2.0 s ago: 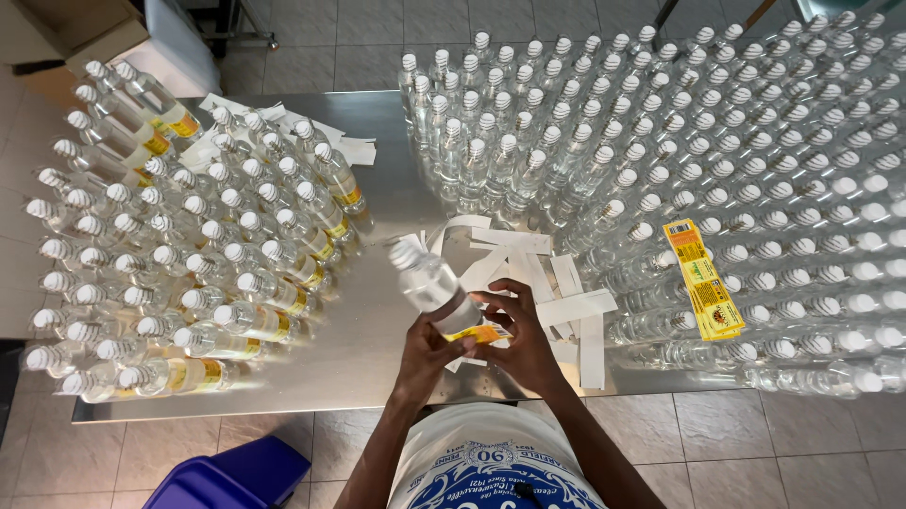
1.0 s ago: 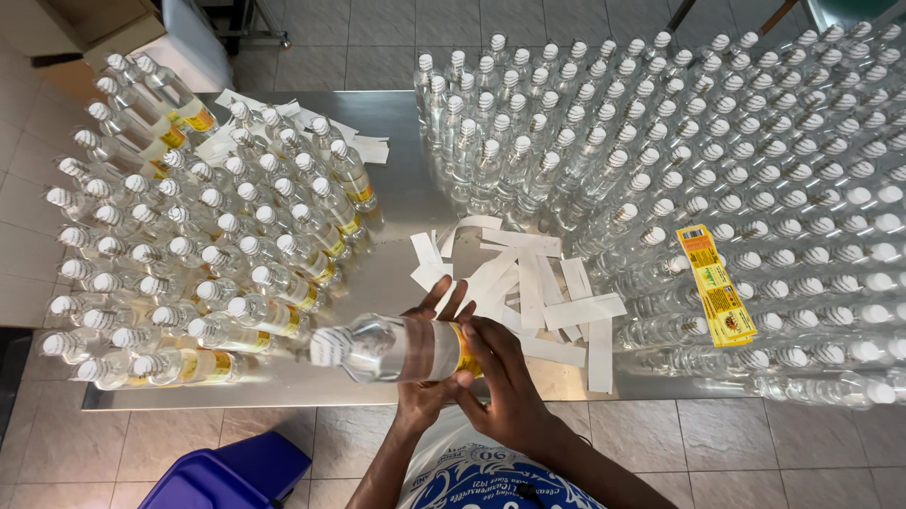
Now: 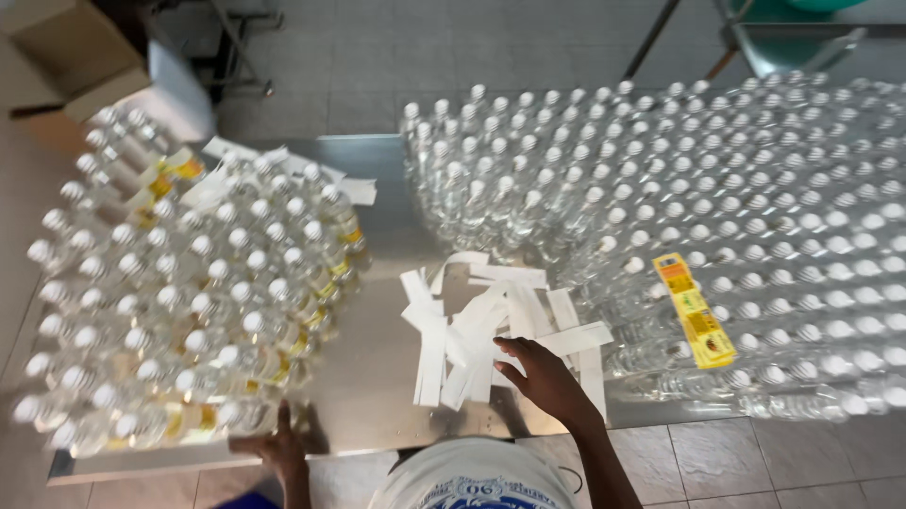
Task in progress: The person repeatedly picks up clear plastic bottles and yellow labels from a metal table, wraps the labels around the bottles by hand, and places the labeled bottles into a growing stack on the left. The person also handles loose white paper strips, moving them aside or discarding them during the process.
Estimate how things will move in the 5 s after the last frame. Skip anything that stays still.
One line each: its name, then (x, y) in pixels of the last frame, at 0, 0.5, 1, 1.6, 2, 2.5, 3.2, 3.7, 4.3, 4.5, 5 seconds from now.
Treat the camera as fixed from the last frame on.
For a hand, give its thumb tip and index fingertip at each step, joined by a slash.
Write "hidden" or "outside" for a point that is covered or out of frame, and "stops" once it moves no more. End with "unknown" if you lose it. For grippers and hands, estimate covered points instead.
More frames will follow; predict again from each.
clear bottle with yellow label: (231, 417) (239, 410) (248, 403) stops
clear plastic bottle: hidden hidden hidden hidden (696, 380) (638, 364) (488, 349) (509, 370) stops
yellow label: (694, 311) (694, 311) (682, 299) (632, 307) (493, 331) (485, 333) (456, 361) (488, 367) (533, 346) (531, 337) (520, 334)
right hand: (500, 374)/(498, 351) (631, 321)/(629, 307) (668, 317)/(695, 302) (634, 325)/(639, 312) (586, 354)/(588, 351) (624, 354)/(669, 365) (460, 356)/(497, 320) (509, 321)/(509, 328) (535, 330)/(538, 318) (524, 341)/(524, 318) (521, 347)/(514, 321)

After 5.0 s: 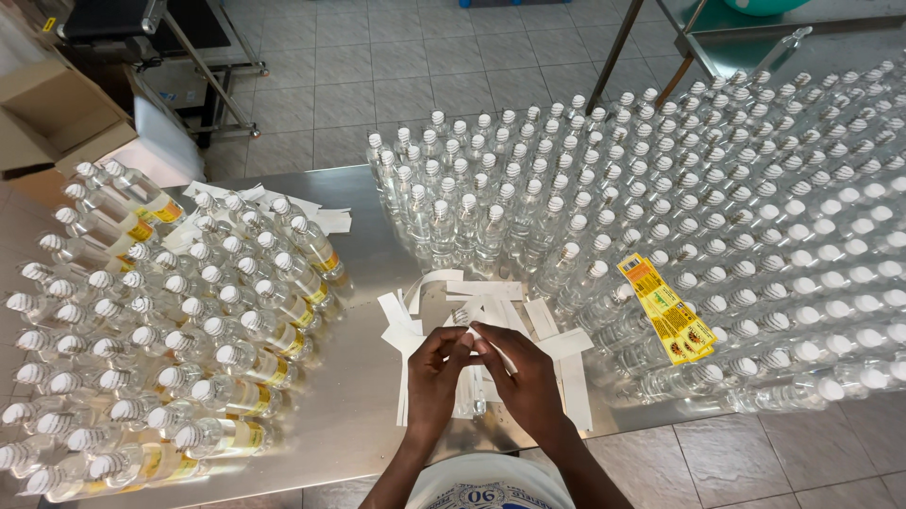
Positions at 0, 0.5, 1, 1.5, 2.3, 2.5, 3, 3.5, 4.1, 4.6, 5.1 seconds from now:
yellow label: (478, 344) (485, 360) (495, 368) (468, 335) (481, 350) (493, 370) (492, 366) (515, 342) (627, 329) (474, 350) (468, 364)
white backing paper strip: hidden hidden hidden hidden hidden hidden hidden (456, 363) (537, 321) (536, 312) (536, 312)
left hand: (471, 345)/(476, 345) (475, 352)/(480, 347) (479, 354)/(479, 354) (404, 336)/(407, 339) (463, 346)/(466, 330) (467, 352)/(478, 335) (461, 346)/(473, 341) (409, 339)/(423, 341) (534, 333)/(528, 322) (462, 344)/(466, 347) (449, 374)/(450, 370)
right hand: (484, 357)/(476, 332) (485, 351)/(476, 345) (500, 343)/(495, 348) (526, 370)/(521, 378) (488, 340)/(480, 343) (492, 344)/(481, 345) (486, 354)/(472, 344) (566, 341)/(562, 327) (656, 345)/(650, 332) (518, 402)/(505, 393) (490, 381)/(484, 379)

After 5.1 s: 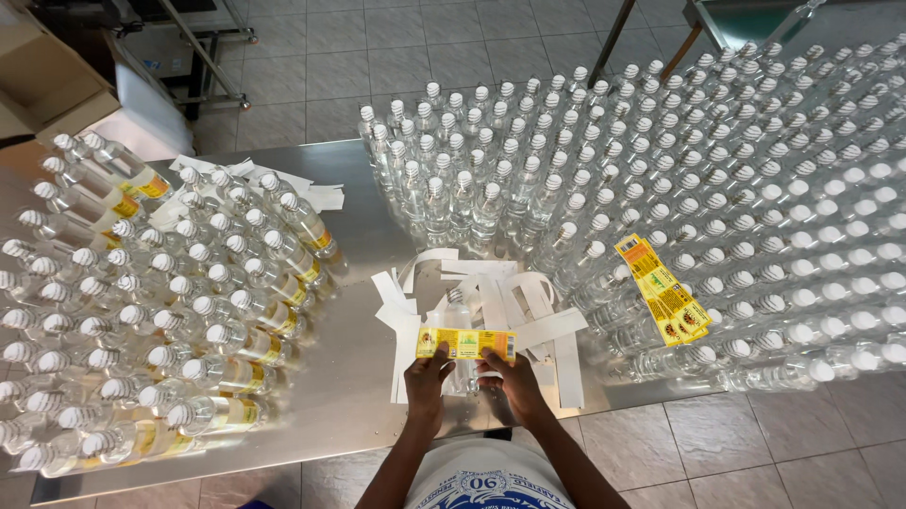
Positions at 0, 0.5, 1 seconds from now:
yellow label: (466, 344) (459, 361) (462, 364)
left hand: (447, 353)/(448, 349) (449, 373)/(444, 379) (453, 374)/(446, 378)
right hand: (487, 360)/(481, 358) (473, 370)/(484, 379) (474, 371)/(483, 374)

